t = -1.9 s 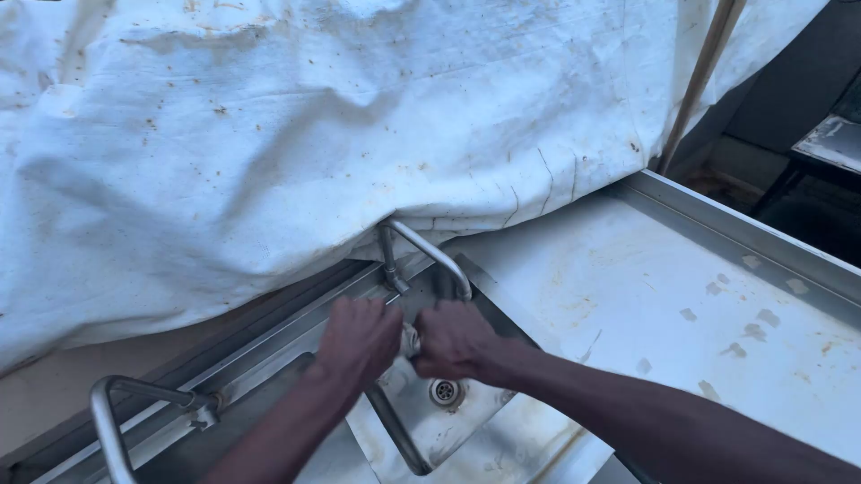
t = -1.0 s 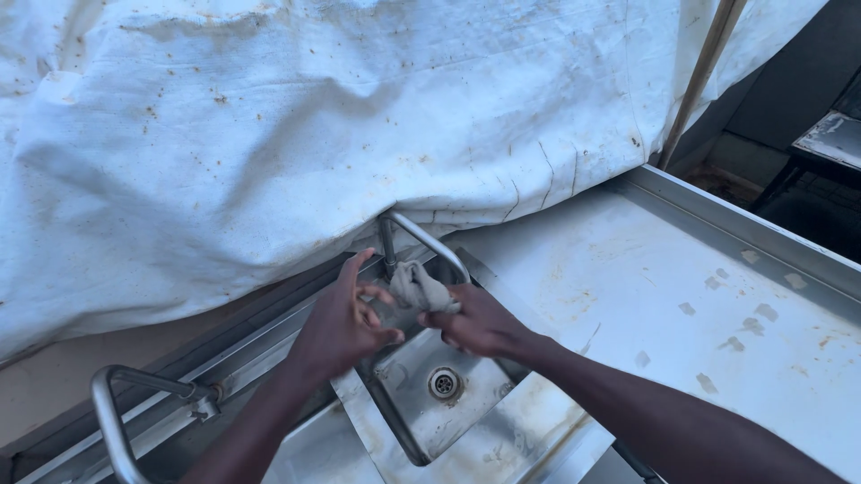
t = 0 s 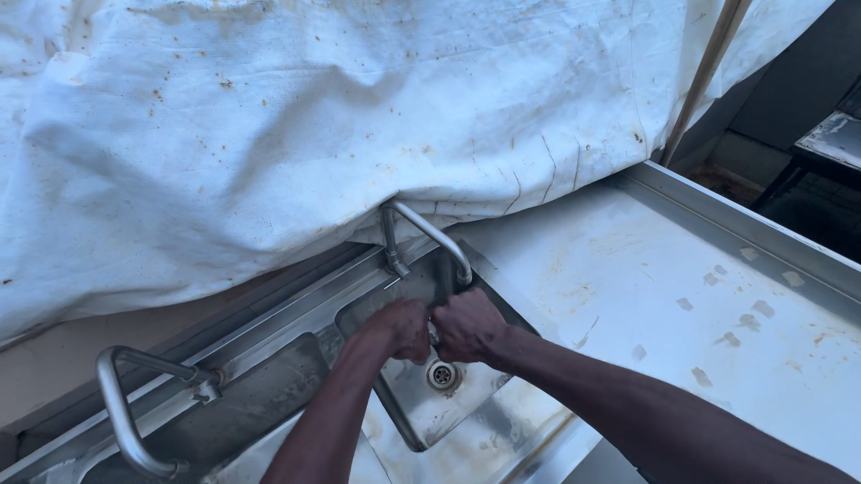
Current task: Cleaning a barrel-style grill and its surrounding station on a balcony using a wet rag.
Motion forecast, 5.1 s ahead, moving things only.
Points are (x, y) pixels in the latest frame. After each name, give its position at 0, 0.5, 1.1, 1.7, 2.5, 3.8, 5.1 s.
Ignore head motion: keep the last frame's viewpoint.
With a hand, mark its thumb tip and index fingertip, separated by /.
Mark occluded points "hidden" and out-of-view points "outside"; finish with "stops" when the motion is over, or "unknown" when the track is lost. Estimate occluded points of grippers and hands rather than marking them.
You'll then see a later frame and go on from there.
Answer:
grey rag: (432, 332) (419, 314) (436, 351) (417, 326) (399, 324) (426, 330) (426, 347)
left hand: (422, 359)/(418, 352) (431, 356)/(423, 298) (424, 334)/(447, 325) (418, 352)/(403, 336) (410, 356)/(408, 328) (424, 344)/(411, 338) (437, 348)/(445, 309)
right hand: (442, 346)/(454, 335) (446, 330)/(436, 312) (411, 395)/(455, 389) (426, 335)/(440, 329) (412, 340)/(408, 313) (436, 344)/(444, 328) (412, 361)/(413, 376)

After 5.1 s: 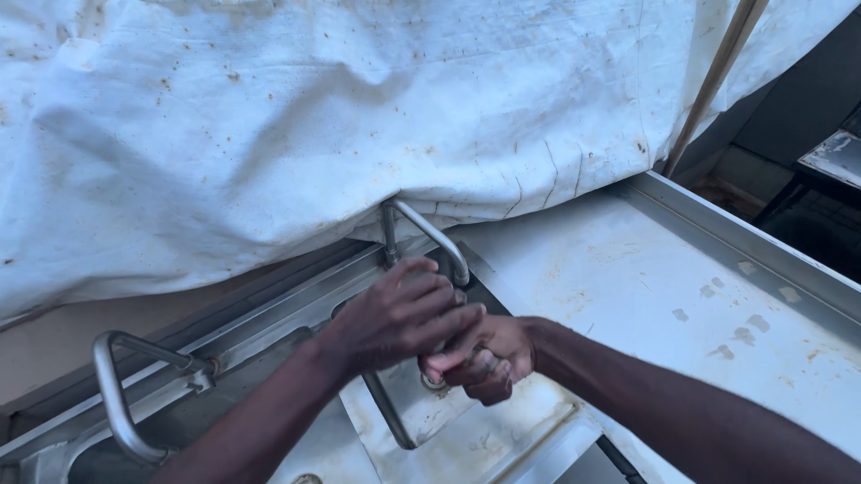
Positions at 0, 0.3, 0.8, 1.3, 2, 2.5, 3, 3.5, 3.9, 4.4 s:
grey rag: (451, 350) (440, 323) (439, 323) (434, 329) (449, 341) (429, 332) (420, 337) (437, 293) (441, 313) (439, 338)
left hand: (463, 351)/(470, 312) (445, 313)/(432, 310) (435, 326)/(424, 317) (428, 342)/(428, 282) (415, 321)/(444, 301) (423, 352)/(408, 339) (425, 372)/(418, 366) (411, 317)/(415, 232) (434, 291)/(423, 294) (434, 352)/(423, 329)
right hand: (436, 362)/(437, 377) (417, 354)/(441, 350) (442, 335)/(454, 324) (414, 355)/(431, 317) (431, 340)/(427, 356) (442, 353)/(455, 343) (440, 345)/(436, 329) (434, 328)/(436, 327) (419, 347)/(458, 332) (448, 348)/(457, 340)

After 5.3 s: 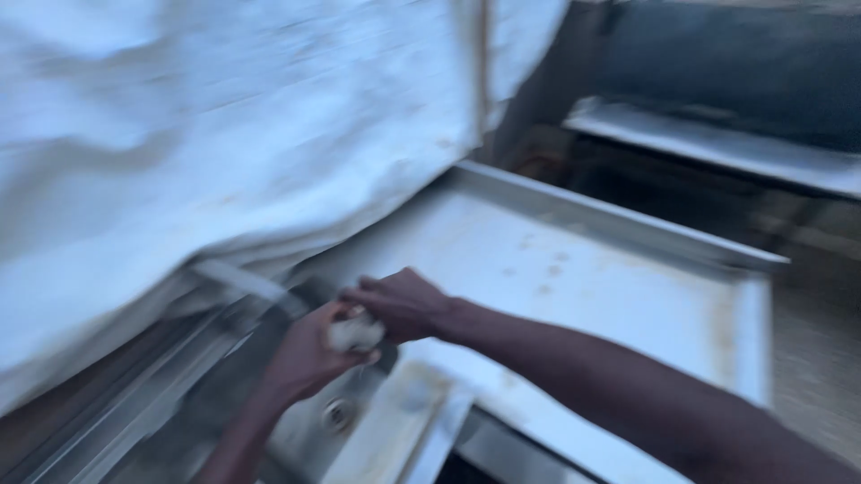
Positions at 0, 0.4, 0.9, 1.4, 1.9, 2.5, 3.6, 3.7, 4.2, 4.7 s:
grey rag: (355, 333) (407, 305) (484, 285) (472, 283) (531, 234) (658, 141) (700, 123) (701, 127) (732, 129) (722, 127)
left hand: (379, 357)/(364, 316) (432, 313)/(412, 294) (444, 274)/(419, 280) (404, 278)/(387, 272) (456, 231)/(446, 225) (635, 103)/(628, 102) (711, 107)/(695, 118) (710, 112)/(695, 120) (735, 100)/(729, 112) (721, 99)/(721, 105)
right hand: (378, 333)/(347, 300) (436, 322)/(425, 281) (533, 314)/(523, 290) (559, 290)/(547, 287) (609, 204)/(599, 236) (662, 161)/(651, 160) (699, 115)/(703, 118) (704, 117)/(700, 120) (748, 122)/(731, 128) (724, 124)/(714, 120)

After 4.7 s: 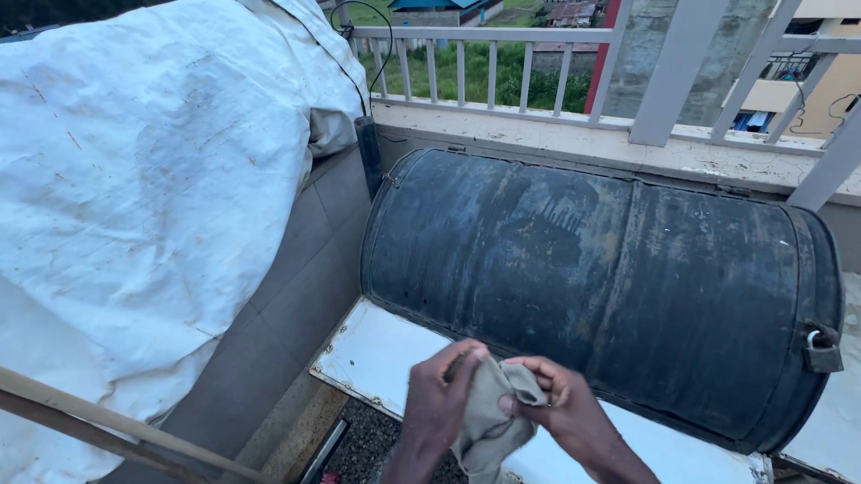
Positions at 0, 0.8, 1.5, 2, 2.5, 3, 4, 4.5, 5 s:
grey rag: (492, 414) (488, 391) (495, 406) (477, 399) (463, 387) (458, 399) (458, 412) (475, 395) (451, 411)
left hand: (480, 351)/(492, 354) (430, 344)/(436, 341) (420, 399)/(403, 377) (386, 375)/(380, 381) (362, 360)/(354, 356) (337, 397)/(322, 390) (326, 362)/(338, 353) (346, 351)/(346, 344) (462, 360)/(474, 363)
right hand: (499, 402)/(499, 364) (555, 352)/(538, 355) (572, 339)/(550, 347) (577, 336)/(556, 338) (573, 333)/(560, 316) (579, 343)/(566, 330) (587, 327)/(572, 321) (601, 311)/(587, 305) (474, 390)/(469, 337)

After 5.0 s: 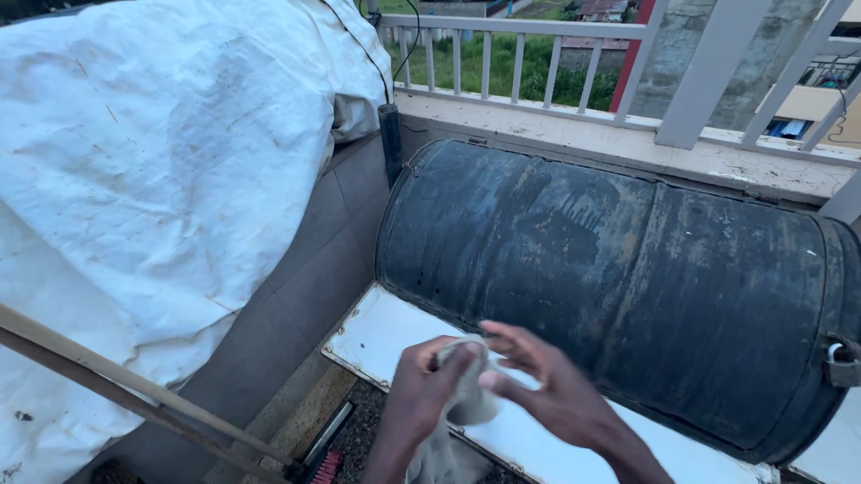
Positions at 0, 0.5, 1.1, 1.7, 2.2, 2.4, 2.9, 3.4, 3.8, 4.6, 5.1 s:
grey rag: (460, 397) (494, 412) (466, 384) (491, 421) (486, 397) (490, 391) (459, 428) (481, 355) (489, 388) (484, 361) (482, 374)
left hand: (473, 347)/(485, 351) (512, 392)/(458, 415) (468, 332)/(485, 335) (468, 371)/(434, 395) (441, 378)/(417, 411) (435, 365)/(413, 406) (448, 336)/(439, 309) (462, 365)/(442, 316) (442, 368)/(435, 364) (438, 375)/(422, 379) (380, 424)/(377, 422)
right hand: (485, 377)/(481, 326) (500, 340)/(499, 368) (519, 338)/(513, 301) (477, 354)/(463, 360) (529, 323)/(511, 326) (534, 318)/(519, 314) (498, 364)/(501, 333) (511, 350)/(497, 327) (523, 323)/(514, 317) (542, 312)/(533, 309) (559, 304)/(559, 315)

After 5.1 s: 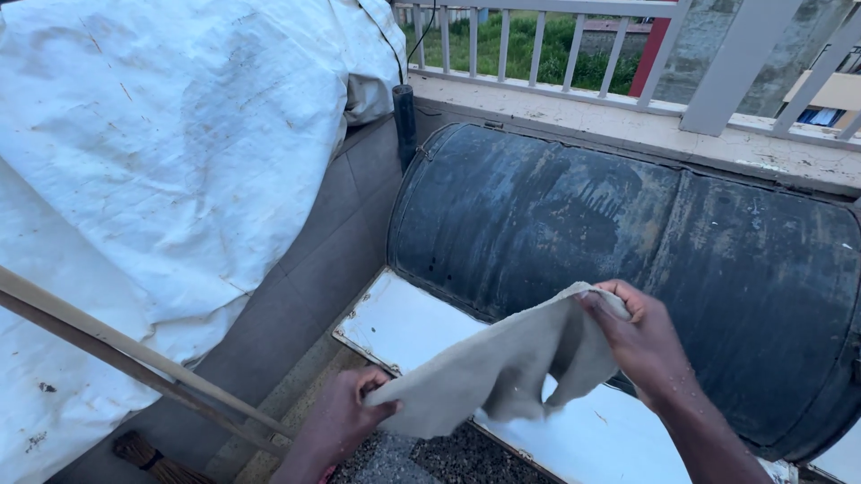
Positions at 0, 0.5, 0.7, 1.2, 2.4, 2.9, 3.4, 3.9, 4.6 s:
grey rag: (500, 360) (477, 349) (463, 375) (483, 366) (529, 358) (556, 399) (555, 389) stops
left hand: (396, 405)/(393, 403) (319, 361)/(339, 347) (308, 331)/(321, 319) (364, 329)/(377, 323) (503, 341)/(511, 338) (539, 360)/(544, 345) (542, 357)/(543, 347) (531, 352)/(532, 343) (548, 355)/(544, 341)
right hand: (582, 292)/(581, 304) (596, 286)/(599, 297) (589, 325)/(588, 326) (594, 325)/(595, 305) (559, 340)/(585, 318) (552, 356)/(556, 350) (555, 360)/(559, 345) (569, 352)/(564, 339) (556, 362)/(548, 340)

